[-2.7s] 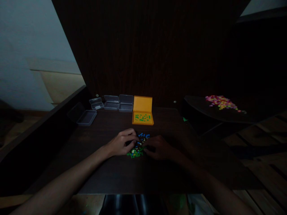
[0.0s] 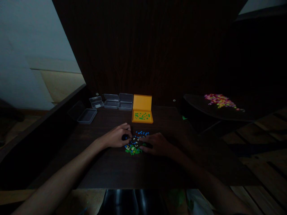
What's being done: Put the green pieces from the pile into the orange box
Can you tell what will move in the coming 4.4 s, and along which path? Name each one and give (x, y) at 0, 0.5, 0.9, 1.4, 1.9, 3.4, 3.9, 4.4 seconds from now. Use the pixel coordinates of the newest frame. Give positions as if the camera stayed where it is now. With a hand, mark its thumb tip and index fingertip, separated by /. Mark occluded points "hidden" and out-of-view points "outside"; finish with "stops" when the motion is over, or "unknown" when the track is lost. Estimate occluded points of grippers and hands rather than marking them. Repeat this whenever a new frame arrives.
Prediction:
left hand: (130, 139)/(131, 140) (130, 145)/(132, 145) (130, 143)/(133, 145) (129, 146)/(131, 147) (130, 147)/(134, 149) (132, 147)/(134, 148) (133, 145)/(135, 146) (134, 145)/(138, 145)
right hand: (141, 149)/(138, 141) (138, 155)/(135, 147) (138, 151)/(136, 143) (138, 153)/(136, 147) (138, 157)/(135, 149) (142, 150)/(139, 144) stops

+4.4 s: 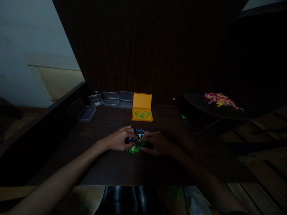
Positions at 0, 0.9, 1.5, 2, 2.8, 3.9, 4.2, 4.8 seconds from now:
left hand: (133, 143)/(137, 143) (134, 144)/(137, 146) (134, 147)/(139, 145) (132, 140)/(138, 141) (132, 139)/(136, 142) (127, 140)/(129, 144) (127, 145)/(132, 148) (127, 145)/(132, 147)
right hand: (141, 150)/(139, 142) (141, 151)/(139, 143) (142, 149)/(142, 144) (141, 149)/(140, 142) (140, 148)/(138, 139) (140, 153)/(139, 143) (138, 155)/(137, 145) (137, 159)/(134, 148)

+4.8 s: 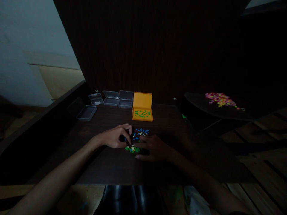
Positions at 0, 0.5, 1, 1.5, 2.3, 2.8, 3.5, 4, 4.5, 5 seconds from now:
left hand: (127, 144)/(132, 146) (127, 143)/(129, 145) (127, 145)/(133, 146) (128, 146)/(135, 147) (131, 150)/(136, 153) (128, 145)/(133, 148) (130, 150)/(135, 155) (128, 149)/(133, 154) (129, 148)/(135, 153) (128, 147)/(133, 152)
right hand: (137, 159)/(134, 147) (137, 161)/(133, 149) (138, 154)/(135, 139) (139, 157)/(135, 145) (140, 156)/(136, 145) (140, 152)/(138, 144) (139, 154)/(138, 145) (138, 158)/(135, 151) (138, 158)/(135, 149) (138, 157)/(135, 147)

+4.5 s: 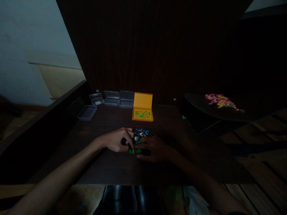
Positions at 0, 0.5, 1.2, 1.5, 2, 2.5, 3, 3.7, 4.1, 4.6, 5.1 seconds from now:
left hand: (129, 148)/(135, 153) (129, 148)/(134, 152) (127, 142)/(130, 147) (126, 144)/(129, 150) (123, 138)/(126, 139) (121, 144)/(118, 140) (124, 146)/(119, 141) (129, 147)/(121, 141) (130, 142)/(122, 139) (126, 143)/(120, 137) (129, 138)/(120, 136)
right hand: (138, 158)/(135, 149) (138, 158)/(136, 147) (136, 158)/(134, 147) (134, 159)/(132, 148) (133, 159)/(131, 147) (134, 159)/(131, 145) (136, 156)/(134, 146) (140, 157)/(137, 144) (143, 152)/(141, 142) stops

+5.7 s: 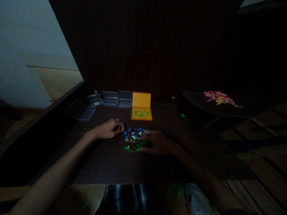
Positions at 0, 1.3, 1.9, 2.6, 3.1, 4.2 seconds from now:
left hand: (123, 131)/(122, 133) (124, 134)/(126, 134) (132, 142)/(136, 144) (136, 143)/(135, 144) (134, 140)/(133, 142) (130, 139)/(132, 141)
right hand: (141, 151)/(137, 139) (140, 153)/(137, 140) (141, 152)/(139, 143) (141, 151)/(138, 140) (144, 146)/(144, 138) (148, 143)/(145, 139)

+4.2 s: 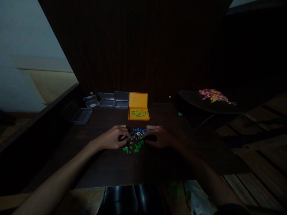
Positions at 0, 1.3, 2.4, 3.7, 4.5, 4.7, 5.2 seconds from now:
left hand: (128, 139)/(130, 142) (128, 138)/(132, 141) (128, 138)/(132, 141) (127, 137)/(131, 140) (126, 143)/(126, 127) (124, 145)/(125, 124) (124, 144)/(125, 125)
right hand: (147, 143)/(143, 139) (146, 142)/(144, 138) (145, 139)/(144, 138) (145, 138)/(144, 137) (151, 133)/(148, 131) (150, 134)/(147, 132) (144, 137)/(144, 133)

